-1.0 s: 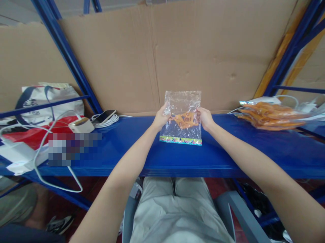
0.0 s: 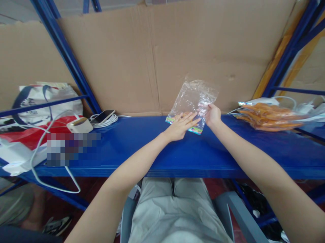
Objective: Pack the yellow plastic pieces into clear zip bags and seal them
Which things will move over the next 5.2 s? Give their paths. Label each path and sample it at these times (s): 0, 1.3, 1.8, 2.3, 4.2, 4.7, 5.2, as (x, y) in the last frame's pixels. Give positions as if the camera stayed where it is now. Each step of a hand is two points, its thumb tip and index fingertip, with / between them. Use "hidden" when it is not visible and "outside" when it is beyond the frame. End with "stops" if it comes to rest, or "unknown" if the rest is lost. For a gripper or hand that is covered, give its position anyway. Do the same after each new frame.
clear zip bag with colorful header: (193, 105) (128, 115) (128, 113) (128, 112) (127, 116) (125, 117) (124, 119)
clear zip bag with colorful header: (268, 113) (268, 113) (268, 113) (268, 113) (268, 113) (268, 111) (248, 99)
bunch of yellow plastic pieces: hidden hidden hidden hidden hidden (268, 112) (245, 100)
left hand: (189, 131)/(199, 119) (132, 124)/(134, 124) unknown

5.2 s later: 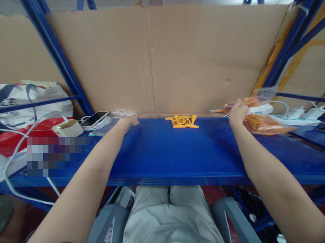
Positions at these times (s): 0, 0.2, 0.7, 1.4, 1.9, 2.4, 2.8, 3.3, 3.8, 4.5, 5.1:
clear zip bag with colorful header: (245, 103) (225, 101) (185, 108) (171, 116) (173, 116) (175, 112) (178, 113) (177, 114) (178, 113) (179, 111) (180, 112)
bunch of yellow plastic pieces: (241, 104) (224, 100) (180, 110) (171, 115) (173, 116) (177, 116) (179, 116) (180, 115) (180, 115) (181, 116) (180, 118)
left hand: (138, 122)/(140, 117) (148, 120)/(151, 111) (164, 122)/(168, 110) (152, 122)/(153, 122) (165, 119)/(162, 120) (168, 115)/(166, 119) (166, 112)/(167, 117) (174, 119)/(173, 117) (171, 115)/(171, 117) (172, 114)/(172, 118) (173, 117)/(172, 119)
right hand: (240, 100)/(226, 105) (232, 95)/(216, 100) (192, 96)/(184, 104) (183, 111)/(178, 114) (179, 115)/(175, 116) (185, 105)/(183, 107) (186, 114)/(189, 116) (190, 110)/(191, 116) (186, 109)/(192, 112) (189, 104)/(193, 109) (187, 114)/(187, 113)

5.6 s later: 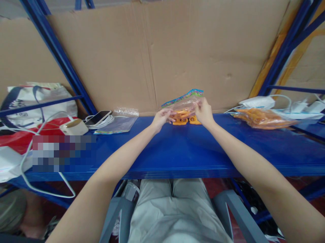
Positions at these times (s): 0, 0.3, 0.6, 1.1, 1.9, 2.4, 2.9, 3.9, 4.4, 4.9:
clear zip bag with colorful header: (183, 105) (185, 107) (181, 103) (181, 88) (175, 113) (176, 114) (179, 116) (178, 119) stops
left hand: (173, 110)/(173, 111) (174, 111)/(175, 111) (170, 110)/(171, 113) (166, 90)/(167, 93) (162, 106)/(164, 110) (160, 106)/(160, 112) (166, 109)/(162, 114) (160, 104)/(159, 112) (158, 103)/(158, 111) (159, 105)/(161, 105)
right hand: (190, 101)/(192, 102) (190, 99)/(195, 103) (186, 99)/(190, 103) (192, 76)/(193, 78) (185, 107)/(190, 104) (190, 109)/(193, 108) (187, 104)/(191, 109) (194, 99)/(192, 108) (188, 101)/(187, 109) (190, 103)/(187, 106)

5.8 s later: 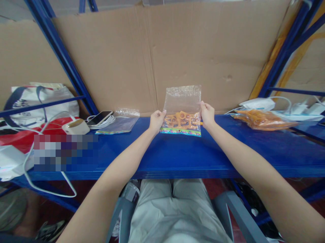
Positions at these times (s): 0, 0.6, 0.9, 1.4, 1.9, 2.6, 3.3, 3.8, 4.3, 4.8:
clear zip bag with colorful header: (182, 111) (179, 107) (180, 105) (185, 101) (186, 102) (187, 102) (185, 97) (154, 90) (140, 102) (129, 113)
left hand: (166, 109)/(162, 116) (161, 110)/(157, 110) (164, 109)/(159, 109) (171, 110)/(165, 116) (171, 115)/(166, 110) (170, 116)/(171, 107) (179, 125)/(192, 115) (148, 114)/(158, 108) unknown
right hand: (200, 99)/(195, 104) (190, 102)/(192, 110) (193, 101)/(193, 107) (199, 99)/(197, 105) (198, 98)/(198, 106) (202, 97)/(200, 104) (200, 95)/(196, 102) (189, 108)/(190, 105) (180, 126)/(179, 114) (181, 126)/(180, 114)

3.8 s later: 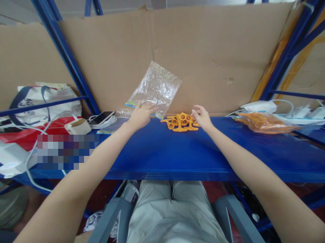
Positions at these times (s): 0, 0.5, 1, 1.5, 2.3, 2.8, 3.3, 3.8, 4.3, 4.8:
clear zip bag with colorful header: (155, 91) (141, 104) (131, 114) (122, 122) stops
clear zip bag with colorful header: (266, 123) (266, 123) (266, 123) (266, 123) (266, 123) (264, 121) (261, 118) (238, 103) (191, 107) (171, 111)
pile of yellow plastic pieces: (181, 122) (182, 122) (182, 122) (182, 121) (186, 121) (187, 121) (191, 120) stops
bunch of yellow plastic pieces: hidden hidden hidden hidden (265, 123) (262, 121) (259, 118) (235, 103) (187, 107) (171, 111)
right hand: (190, 109)/(191, 107) (181, 128)/(180, 116) (182, 127)/(181, 115) (183, 125)/(183, 118) (249, 120)/(242, 114) unknown

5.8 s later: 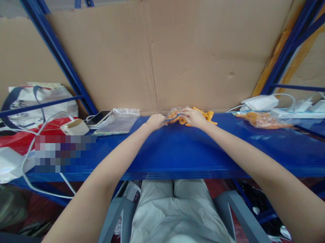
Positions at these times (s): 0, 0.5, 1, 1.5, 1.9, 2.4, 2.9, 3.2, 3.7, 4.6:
clear zip bag with colorful header: (175, 115) (178, 107) (174, 107) (174, 107) (174, 107) (175, 107) (180, 108) (177, 105) (185, 88) (179, 111)
bunch of yellow plastic pieces: (175, 117) (176, 111) (174, 111) (175, 111) (174, 111) (175, 110) (178, 114) (175, 110) (176, 120) (176, 120)
left hand: (167, 124)/(166, 121) (167, 107)/(166, 107) unknown
right hand: (180, 115)/(176, 115) (186, 99)/(186, 103) (182, 100)/(182, 103) (183, 97)/(183, 100) (181, 101)/(180, 102) (183, 98)/(182, 100) (183, 105)/(184, 102) (185, 94)/(185, 99) (196, 72)/(198, 81) (185, 103)/(188, 104)

